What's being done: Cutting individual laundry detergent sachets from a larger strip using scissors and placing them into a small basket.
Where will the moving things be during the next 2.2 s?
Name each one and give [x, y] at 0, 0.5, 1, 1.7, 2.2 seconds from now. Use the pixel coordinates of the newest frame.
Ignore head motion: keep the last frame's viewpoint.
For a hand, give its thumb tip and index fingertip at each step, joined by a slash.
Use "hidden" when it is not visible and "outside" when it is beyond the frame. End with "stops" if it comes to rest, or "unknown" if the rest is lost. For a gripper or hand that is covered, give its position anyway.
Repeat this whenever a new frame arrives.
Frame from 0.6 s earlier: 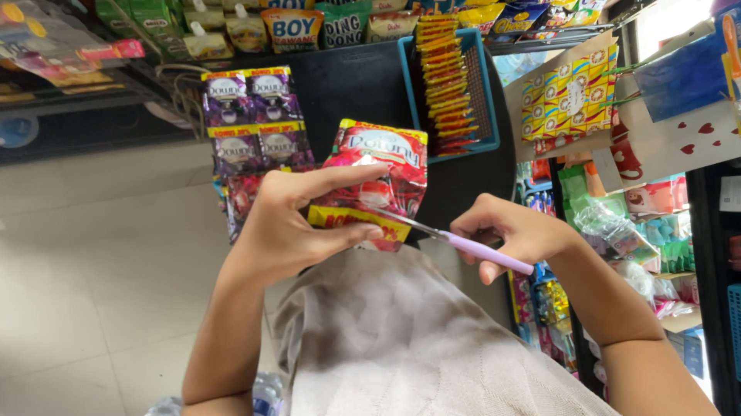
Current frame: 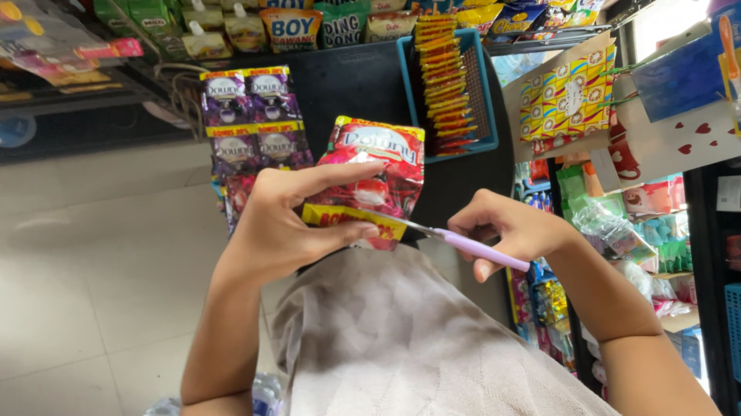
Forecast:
left hand: [365, 231]/[376, 164] [364, 231]/[375, 164] [363, 232]/[373, 165] [370, 240]/[383, 174] [374, 241]/[387, 180]
right hand: [480, 283]/[477, 260] [482, 281]/[477, 259] [478, 279]/[484, 259] [470, 274]/[487, 251] [462, 273]/[487, 248]

